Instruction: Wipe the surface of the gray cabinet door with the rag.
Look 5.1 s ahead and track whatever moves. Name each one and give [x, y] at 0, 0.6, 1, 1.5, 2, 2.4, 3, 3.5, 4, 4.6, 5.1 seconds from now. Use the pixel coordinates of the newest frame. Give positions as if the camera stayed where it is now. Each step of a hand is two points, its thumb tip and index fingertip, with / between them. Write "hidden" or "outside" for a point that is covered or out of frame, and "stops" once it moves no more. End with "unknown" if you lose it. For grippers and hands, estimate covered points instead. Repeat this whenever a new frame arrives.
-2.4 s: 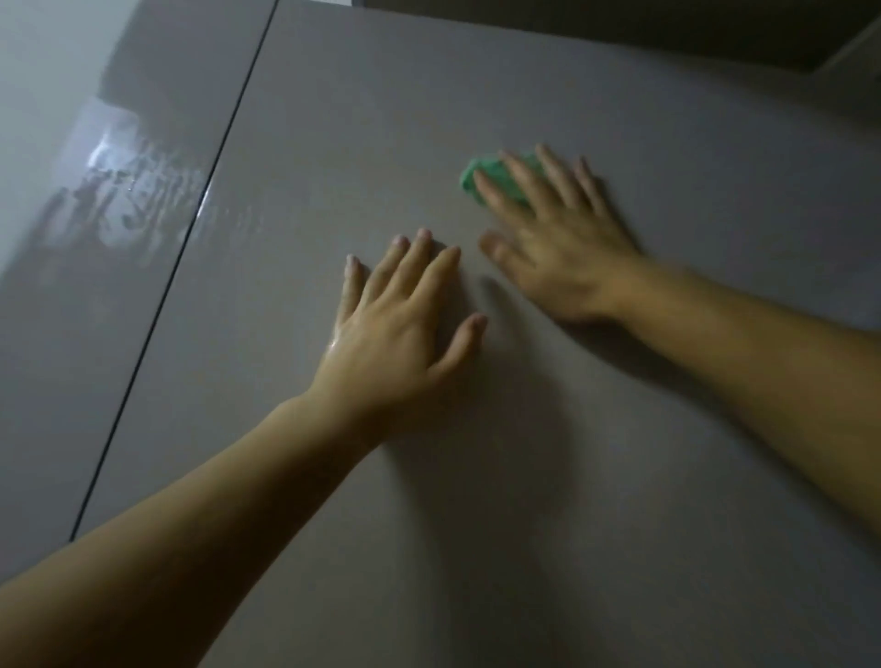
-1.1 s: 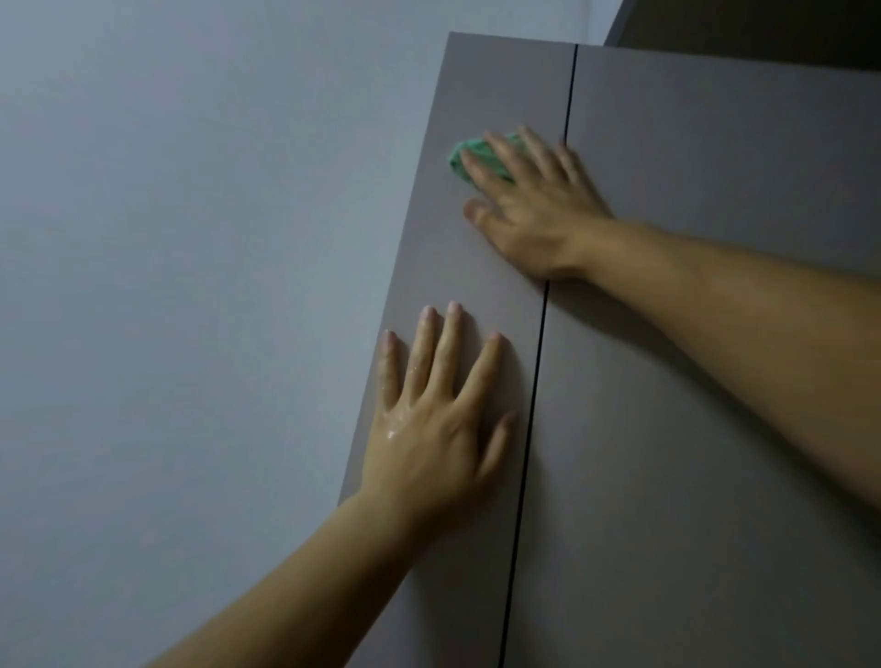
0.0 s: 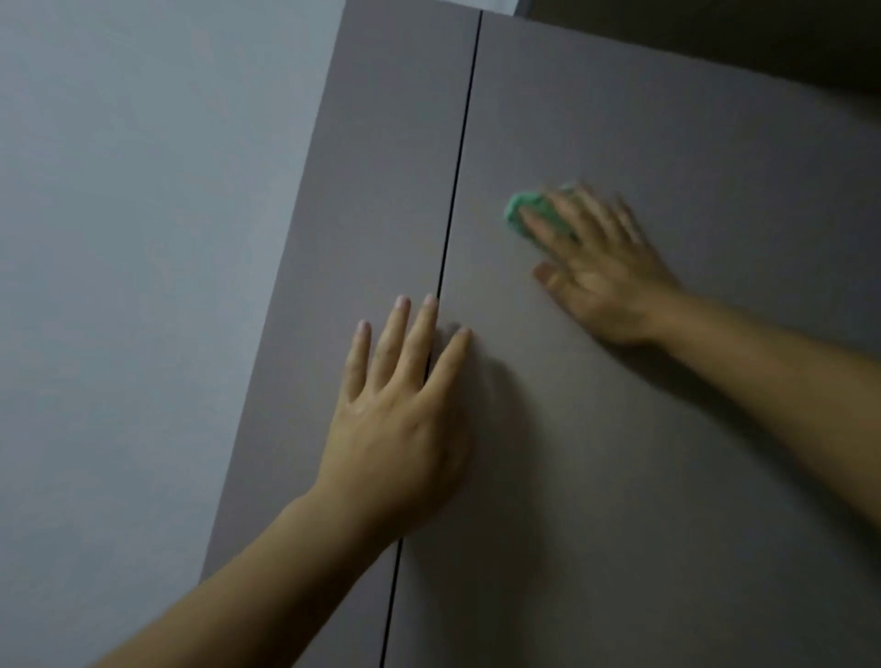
green rag: [542, 213] [671, 317] [734, 287] [780, 334] [866, 366] outside outside outside outside outside [860, 327]
left hand: [461, 411]/[460, 330] [654, 422]/[633, 346] [656, 420]/[619, 355] [723, 419]/[697, 347] [830, 442]/[788, 374] outside outside outside outside [851, 499]/[832, 421] [847, 490]/[827, 404]
right hand: [540, 266]/[528, 202] [663, 382]/[649, 309] [718, 345]/[710, 274] [762, 394]/[757, 324] [853, 424]/[837, 360] outside outside outside outside outside [830, 381]/[832, 315]

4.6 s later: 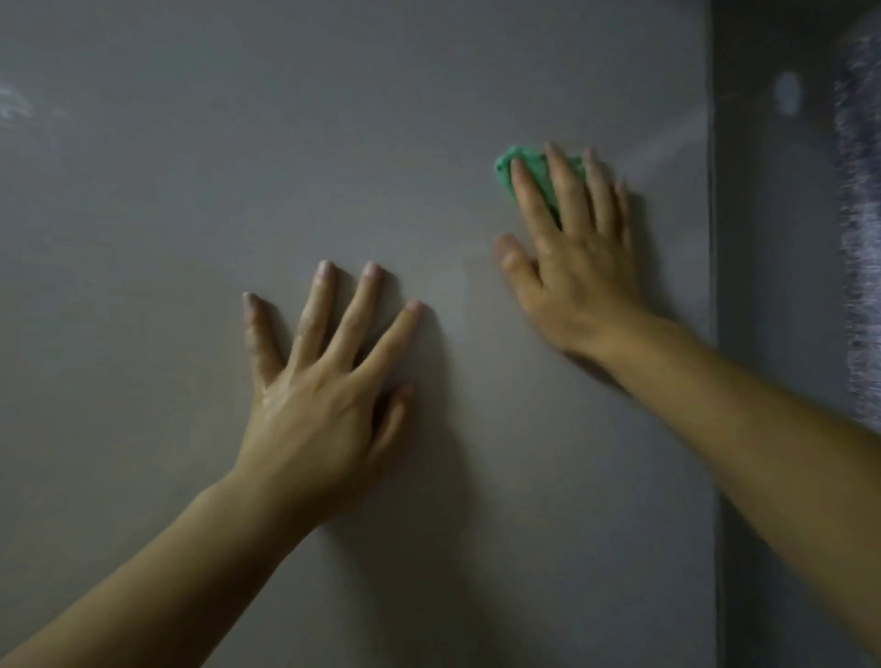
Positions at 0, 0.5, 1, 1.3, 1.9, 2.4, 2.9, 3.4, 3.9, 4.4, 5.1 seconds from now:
green rag: [540, 176] [449, 180] [299, 205] [247, 197] [112, 154] outside outside outside outside [25, 486] [323, 366]
left hand: [410, 384]/[411, 298] [364, 372]/[356, 271] [179, 400]/[185, 310] [104, 411]/[96, 285] outside outside outside outside outside outside [157, 552]/[190, 449]
right hand: [509, 237]/[527, 162] [419, 251]/[436, 171] [274, 286]/[289, 194] [236, 270]/[236, 181] [88, 244]/[115, 149] outside outside outside outside [27, 561]/outside [293, 449]/[312, 357]

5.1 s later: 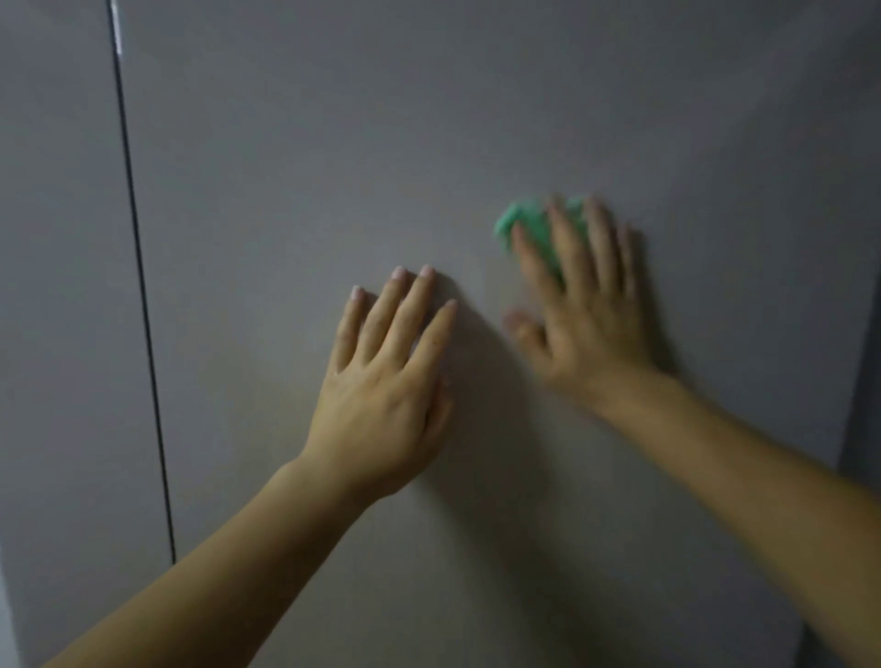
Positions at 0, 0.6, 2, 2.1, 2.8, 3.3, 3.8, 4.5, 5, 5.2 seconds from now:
green rag: [541, 230] [654, 375] [686, 422] [679, 395] [578, 380] [450, 419] [393, 449] [245, 386] [128, 394] [98, 446]
left hand: [441, 378]/[440, 305] [586, 381]/[580, 309] [675, 405]/[671, 310] [665, 404]/[663, 310] [538, 439]/[536, 348] [354, 427]/[325, 352] [329, 434]/[300, 354] [153, 510]/[128, 441] [129, 616]/[97, 543] [128, 657]/[101, 582]
right hand: [513, 305]/[527, 223] [630, 439]/[628, 368] [661, 476]/[670, 412] [659, 443]/[659, 381] [548, 438]/[550, 375] [443, 487]/[427, 413] [393, 502]/[354, 444] [244, 457]/[212, 381] [136, 467]/[92, 396] [114, 497]/[66, 439]

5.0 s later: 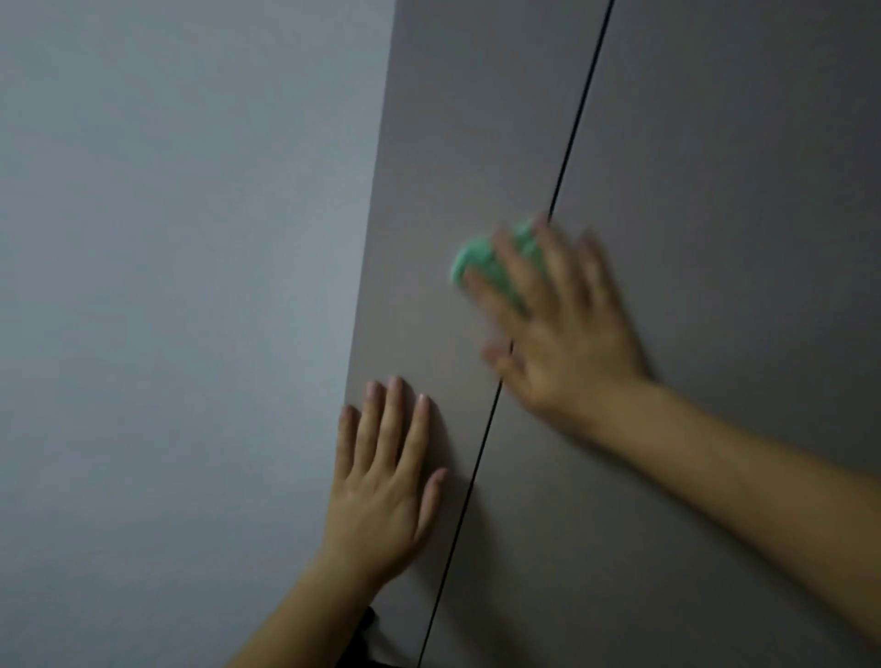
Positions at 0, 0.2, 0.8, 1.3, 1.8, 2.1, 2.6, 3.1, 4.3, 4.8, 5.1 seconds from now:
green rag: [500, 262] [454, 306] [375, 350] [422, 427] [477, 435] [521, 454] [626, 433] [767, 456] outside outside outside
left hand: [437, 463]/[416, 394] [425, 496]/[406, 428] [447, 551]/[423, 488] [450, 546]/[422, 489] [459, 545]/[426, 492] [480, 554]/[441, 488] [546, 542]/[523, 475] [598, 588]/[590, 502] [798, 617]/[795, 525] stops
right hand: [484, 334]/[471, 256] [456, 357]/[431, 292] [383, 404]/[353, 344] [422, 483]/[404, 424] [472, 484]/[467, 416] [498, 511]/[501, 445] [598, 482]/[612, 414] [719, 498]/[758, 420] outside outside outside

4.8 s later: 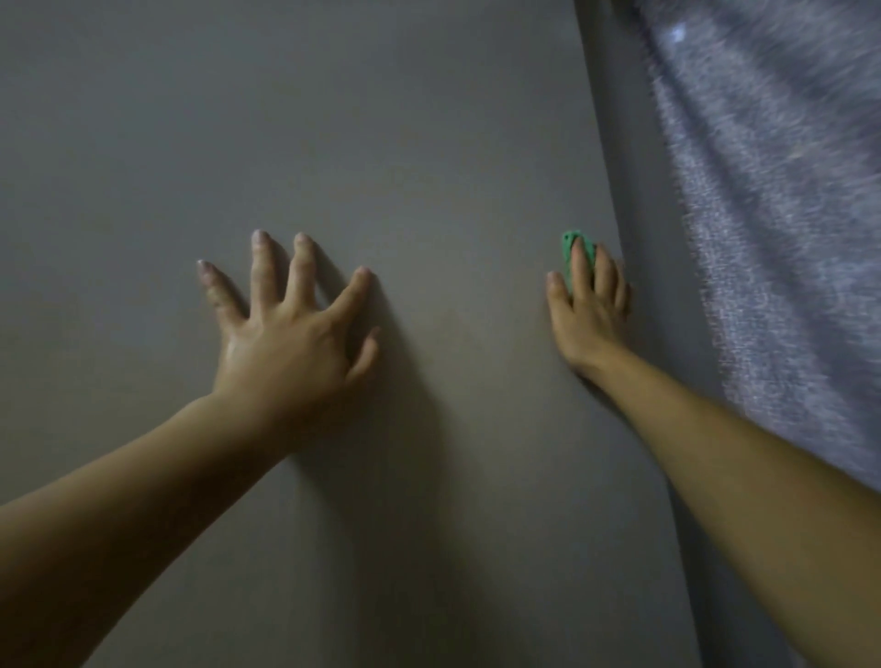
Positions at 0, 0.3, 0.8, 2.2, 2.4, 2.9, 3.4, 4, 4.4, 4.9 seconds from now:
green rag: [580, 251] [567, 318] [534, 266] [220, 368] [170, 355] outside outside outside outside outside
left hand: [378, 330]/[361, 261] [380, 330]/[362, 261] [340, 482]/[332, 400] [0, 458]/[23, 360] outside outside outside outside outside outside
right hand: [550, 277]/[578, 245] [537, 360]/[563, 312] [503, 302]/[533, 258] [183, 468]/[213, 359] [153, 438]/[161, 343] outside outside outside outside outside

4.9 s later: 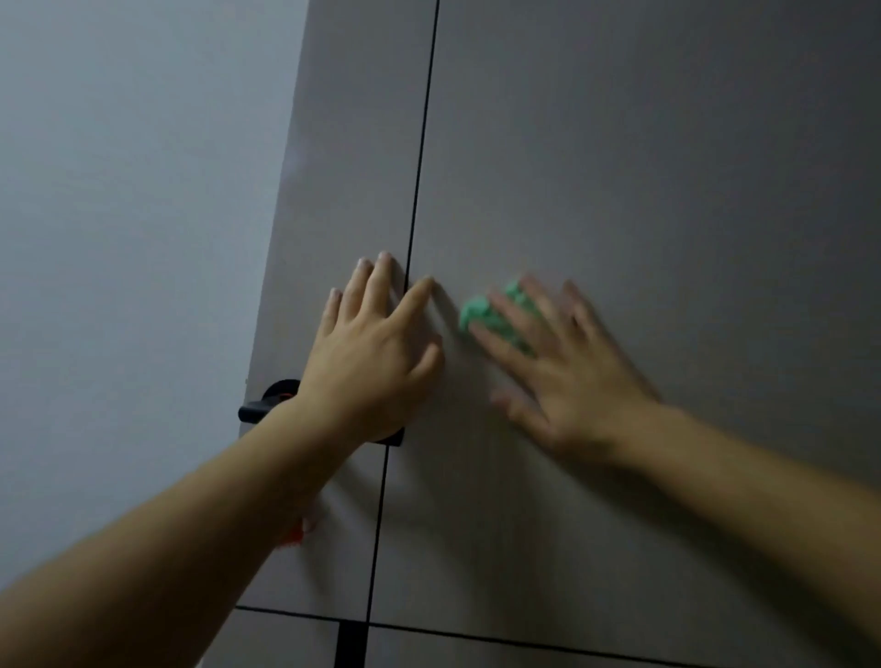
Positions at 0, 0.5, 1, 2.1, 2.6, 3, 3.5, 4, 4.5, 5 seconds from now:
green rag: [498, 314] [562, 403] [691, 360] outside outside [797, 545] [728, 524] outside outside outside
left hand: [441, 336]/[427, 266] [519, 348]/[495, 270] [560, 353]/[523, 280] [795, 456]/[778, 368] [799, 459]/[776, 367] [783, 449]/[775, 367] [720, 448]/[700, 369] [845, 515]/[824, 431] [852, 519]/[827, 432] [805, 508]/[794, 416]
right hand: [494, 385]/[479, 313] [570, 479]/[541, 403] [681, 424]/[678, 351] outside outside [774, 614]/[782, 530] [729, 601]/[713, 518] outside outside [863, 589]/outside

